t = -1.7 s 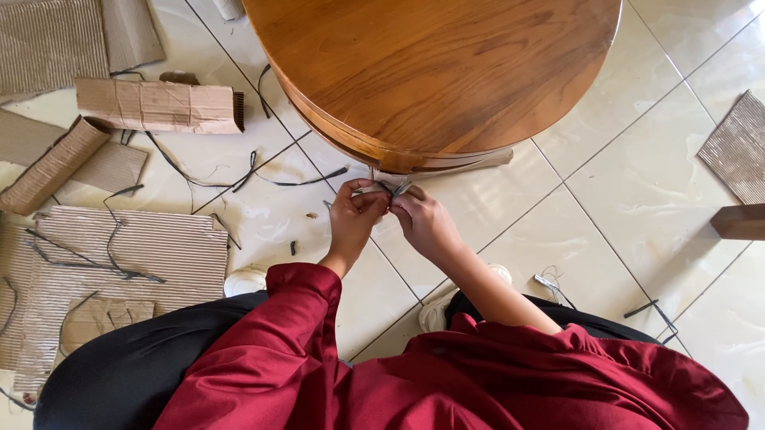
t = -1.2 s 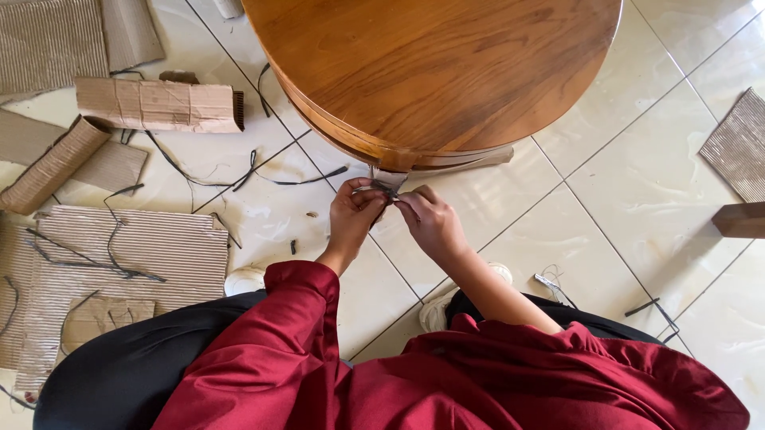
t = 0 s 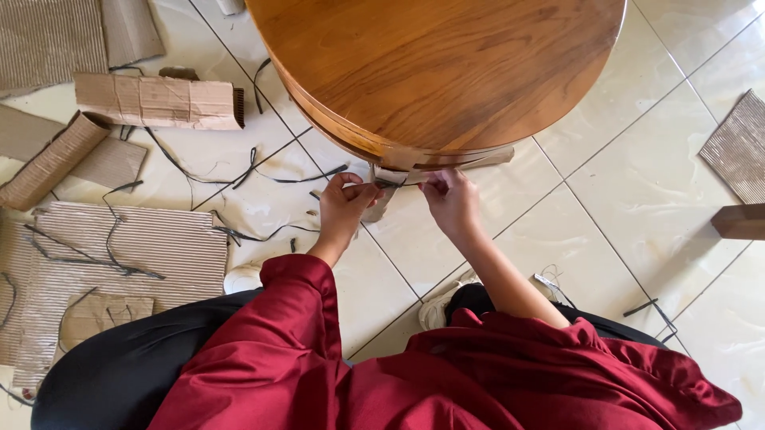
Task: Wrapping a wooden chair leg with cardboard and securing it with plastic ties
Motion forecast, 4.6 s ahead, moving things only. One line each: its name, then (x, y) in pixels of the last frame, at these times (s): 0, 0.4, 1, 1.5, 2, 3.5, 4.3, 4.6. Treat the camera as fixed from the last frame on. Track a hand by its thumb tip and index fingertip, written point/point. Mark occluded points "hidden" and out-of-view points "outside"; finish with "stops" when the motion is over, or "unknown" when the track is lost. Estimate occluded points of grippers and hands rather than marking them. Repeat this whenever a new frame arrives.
black plastic tie: (394, 183) (376, 187) stops
long black plastic tie: (277, 232) (277, 232) (277, 232) (274, 236) (278, 193) (404, 224) (382, 213) (382, 211)
knotted black plastic tie: (285, 180) (285, 180) (285, 180) (285, 180) (285, 180) hidden (440, 205) (419, 200)
left hand: (376, 188)/(362, 181) (394, 311)/(383, 296) (327, 395)/(326, 372) (342, 365)/(338, 356) (354, 353)/(342, 349) (356, 275)/(352, 263) (358, 182)/(365, 170) (356, 194)/(359, 186)
right hand: (427, 187)/(431, 182) (401, 257)/(400, 240) (350, 273)/(346, 260) (318, 249)/(310, 229) (317, 199)/(293, 188) (438, 180)/(447, 162) (401, 184)/(401, 179) (393, 186)/(395, 183)

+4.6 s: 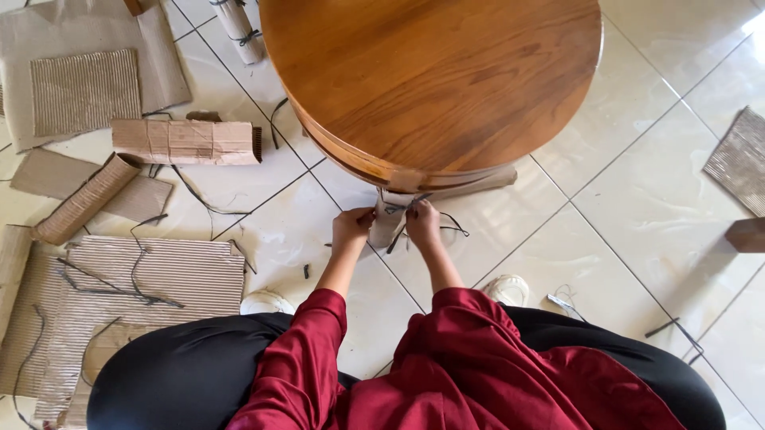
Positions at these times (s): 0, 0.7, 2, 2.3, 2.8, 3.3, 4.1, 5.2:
long black plastic tie: (398, 234) (389, 229) (391, 228) (385, 225) (387, 231) (389, 227) (380, 230) (376, 230)
left hand: (373, 217)/(375, 211) (386, 228)/(379, 219) (387, 228)/(384, 236) (387, 232)/(386, 236) (381, 232)/(376, 228) (388, 228)/(386, 228) (370, 219)/(378, 219) (345, 211)/(356, 216)
right hand: (407, 211)/(409, 208) (378, 248)/(380, 252) (395, 233)/(394, 227) (392, 227)/(394, 222) (393, 231)/(399, 227) (392, 234)/(397, 228) (377, 258)/(373, 254) (386, 252)/(387, 251)

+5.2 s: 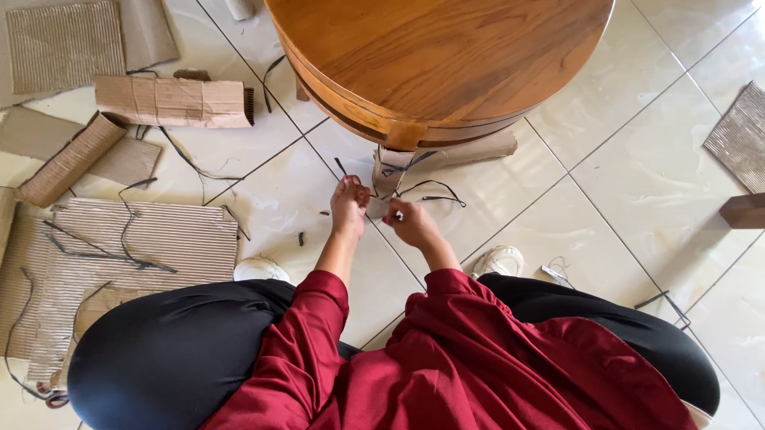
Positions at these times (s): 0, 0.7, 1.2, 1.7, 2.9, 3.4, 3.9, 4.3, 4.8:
long black plastic tie: (378, 197) (395, 204) (398, 199) (396, 198) (390, 205) stops
left hand: (346, 176)/(358, 182) (361, 178)/(370, 186) (392, 205)/(391, 210) (394, 200)/(391, 201) stops
right hand: (387, 220)/(388, 220) (410, 195)/(417, 197) (408, 198)/(415, 199) (408, 207)/(417, 203) (396, 188)/(399, 196) (396, 195)/(395, 200) (394, 206)/(394, 200) stops

